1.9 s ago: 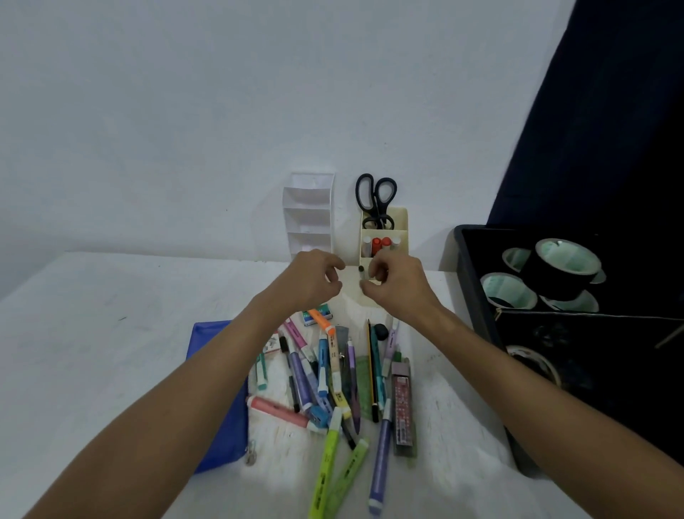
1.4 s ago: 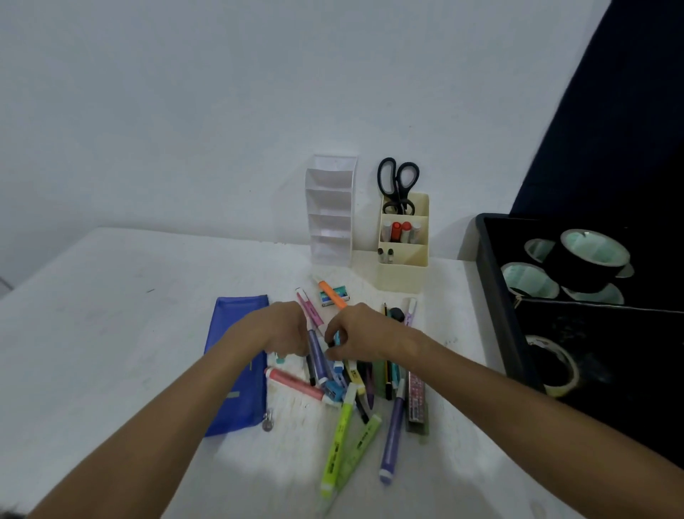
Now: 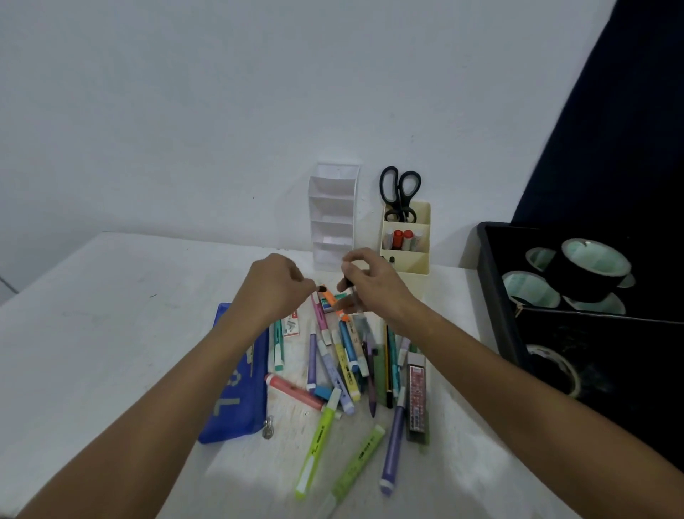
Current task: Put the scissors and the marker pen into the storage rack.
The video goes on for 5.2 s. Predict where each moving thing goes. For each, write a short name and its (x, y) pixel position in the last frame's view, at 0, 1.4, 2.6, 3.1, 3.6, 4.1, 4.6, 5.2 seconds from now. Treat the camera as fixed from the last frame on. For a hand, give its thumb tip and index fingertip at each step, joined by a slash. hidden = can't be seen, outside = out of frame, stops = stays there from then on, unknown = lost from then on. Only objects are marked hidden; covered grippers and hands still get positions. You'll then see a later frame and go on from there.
teal highlighter: (278, 345) (278, 345) (278, 345) (278, 345) (277, 334) (277, 306) (297, 204) (308, 181)
purple highlighter: (312, 360) (312, 360) (312, 360) (312, 360) (312, 360) (307, 327) (344, 210) (337, 189)
slim black-capped marker: hidden (396, 254) (408, 263) stops
slim black-capped marker: (352, 288) (410, 258) (415, 263) stops
left hand: (309, 280)/(302, 291) (408, 263)/(409, 256) (372, 269)/(377, 249) (307, 287)/(307, 277) (289, 352)/(270, 355) (266, 315)/(252, 324) (289, 206)/(283, 190) (304, 184)/(304, 168)
right hand: (344, 264)/(341, 263) (415, 266)/(409, 256) (410, 271)/(411, 238) (338, 288)/(338, 281) (303, 339)/(320, 317) (300, 297)/(305, 298) (352, 222)/(347, 219) (342, 185)/(341, 189)

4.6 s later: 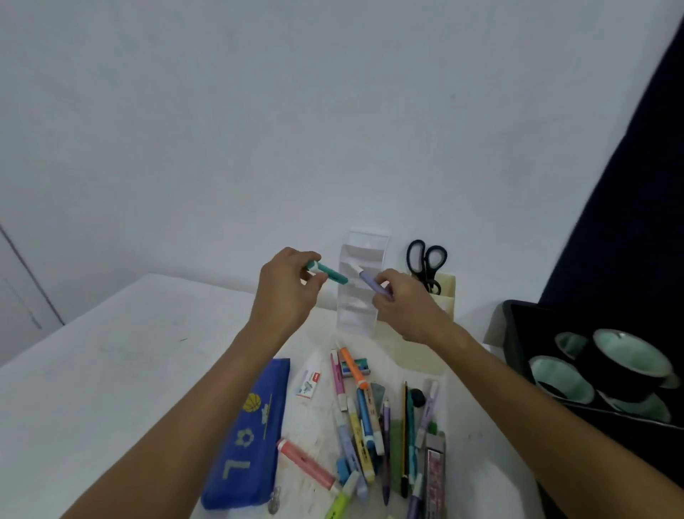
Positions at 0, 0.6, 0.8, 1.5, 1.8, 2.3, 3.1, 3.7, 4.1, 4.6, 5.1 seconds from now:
teal highlighter: (330, 273) (341, 251) (341, 248) (340, 254) stops
purple highlighter: (373, 282) (367, 260) (373, 246) (355, 256) (350, 258) stops
magenta highlighter: (339, 380) (339, 380) (339, 380) (339, 380) (339, 380) (339, 380) (339, 380) (330, 361) (337, 272) (350, 232) (354, 252)
orange highlighter: (352, 366) (352, 366) (352, 366) (352, 366) (352, 366) (352, 366) (352, 366) (354, 337) (380, 285) (384, 251) (378, 257)
left hand: (322, 272)/(318, 257) (337, 251)/(339, 237) (335, 246)/(337, 233) (336, 256)/(330, 264) (343, 259)/(335, 266) (344, 255)/(348, 254) (334, 350)/(327, 337) (339, 348)/(325, 330) (344, 269)/(335, 256) (355, 239)/(353, 231) (363, 260)/(360, 251)
right hand: (379, 292)/(374, 288) (372, 256)/(371, 258) (372, 243)/(373, 238) (351, 261)/(356, 266) (353, 261)/(349, 265) (357, 258)/(348, 249) (348, 349)/(356, 342) (356, 331)/(352, 328) (378, 295)/(380, 281) (387, 248)/(394, 252) (367, 259)/(379, 261)

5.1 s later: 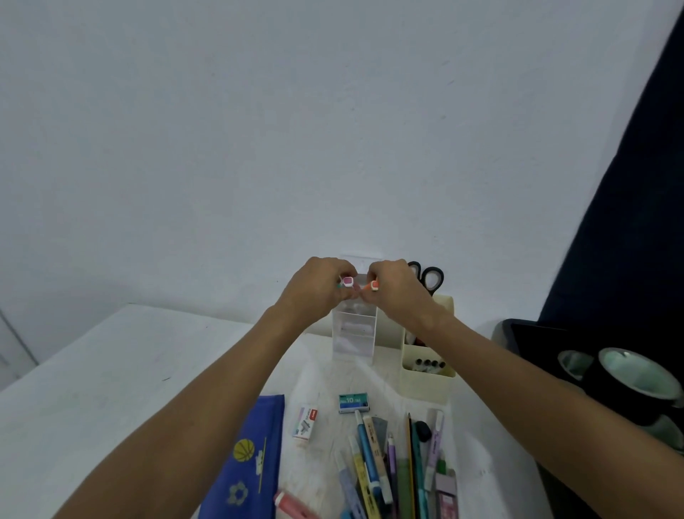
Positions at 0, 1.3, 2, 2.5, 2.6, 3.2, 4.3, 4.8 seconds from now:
magenta highlighter: (348, 282) (352, 287) (358, 295) stops
coral pink highlighter: (296, 506) (296, 506) (296, 506) outside outside (296, 414) (342, 306) (335, 312)
blue highlighter: (367, 453) (367, 453) (367, 453) (367, 453) (363, 454) (354, 437) (375, 307) (351, 319)
left hand: (358, 290)/(354, 280) (355, 287)/(361, 275) (327, 358)/(328, 329) outside/(296, 492) outside/(293, 498) (284, 398)/(287, 392) (338, 301)/(329, 310) (338, 307)/(336, 308)
right hand: (362, 288)/(374, 290) (367, 287)/(359, 287) (353, 322)/(350, 295) (352, 493)/(369, 468) (354, 492)/(375, 470) (374, 427)/(370, 415) (389, 313)/(385, 305) (353, 323)/(344, 309)

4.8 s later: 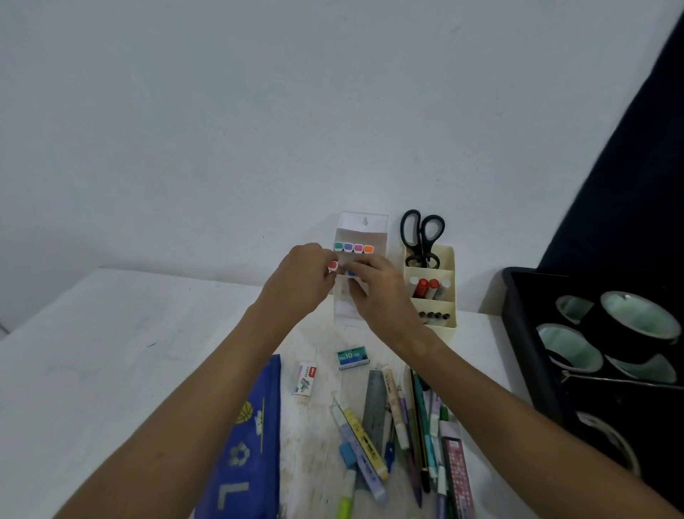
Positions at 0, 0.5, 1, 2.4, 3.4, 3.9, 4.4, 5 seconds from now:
coral pink highlighter: (332, 266) (336, 272) (343, 270) (347, 274) stops
periwinkle highlighter: (361, 458) (361, 458) (361, 458) (328, 366) (369, 270) (366, 272) stops
pastel yellow highlighter: (364, 441) (364, 441) (364, 441) (363, 381) (383, 267) (374, 273) (375, 273) hidden
left hand: (335, 262)/(333, 263) (337, 269)/(336, 272) (343, 268)/(341, 266) (301, 372)/(314, 364) (371, 272)/(373, 261) (370, 268)/(370, 264) (366, 269)/(370, 261) (364, 266)/(362, 264)
right hand: (352, 278)/(342, 263) (344, 278)/(338, 261) (357, 283)/(347, 264) (378, 367)/(379, 377) (383, 265)/(383, 271) (373, 278)/(367, 272) (378, 277)/(366, 266) (382, 283)/(372, 273)

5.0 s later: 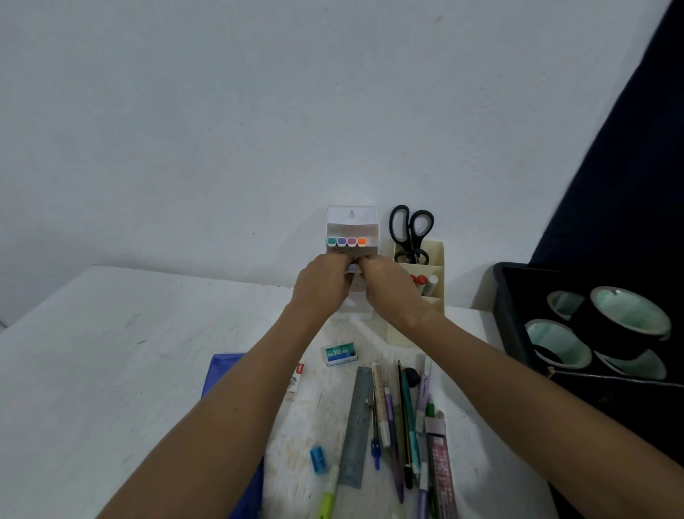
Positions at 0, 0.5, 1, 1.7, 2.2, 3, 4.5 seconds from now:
neon yellow-green highlighter: (328, 499) (328, 499) (328, 499) (310, 507) (342, 318) (332, 272) (333, 292)
pale peach highlighter: (381, 405) (381, 405) (381, 405) (372, 388) (397, 317) (377, 277) (344, 291)
left hand: (351, 262)/(350, 261) (349, 288)/(354, 264) (341, 440)/(323, 447) (318, 497)/(297, 516) (321, 323)/(310, 349) (337, 275)/(331, 261) (334, 286)/(333, 283)
right hand: (370, 280)/(361, 269) (368, 284)/(355, 265) (380, 404)/(393, 405) (375, 411)/(395, 415) (387, 325)/(384, 338) (369, 279)/(362, 268) (342, 292)/(335, 281)

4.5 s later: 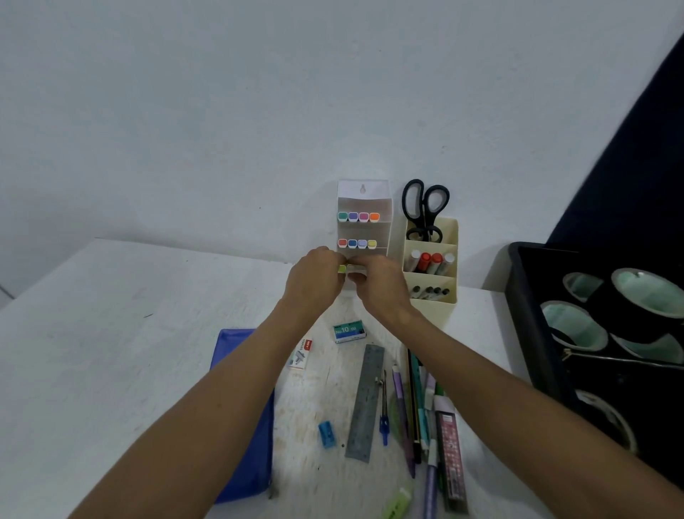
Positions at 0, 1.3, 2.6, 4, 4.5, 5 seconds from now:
pastel green highlighter: (398, 504) (398, 504) (363, 329) (358, 267) (361, 268) hidden
pastel lilac highlighter: (430, 392) (430, 392) (428, 322) (371, 272) (370, 268) hidden
left hand: (343, 263)/(342, 260) (408, 357)/(404, 350) (376, 308)/(379, 275) (354, 263)/(353, 264) (361, 266)/(359, 259) (360, 265)/(358, 260)
right hand: (352, 269)/(344, 257) (438, 358)/(451, 346) (422, 299)/(428, 276) (381, 266)/(368, 265) (380, 261)/(372, 259) (381, 269)/(372, 257)

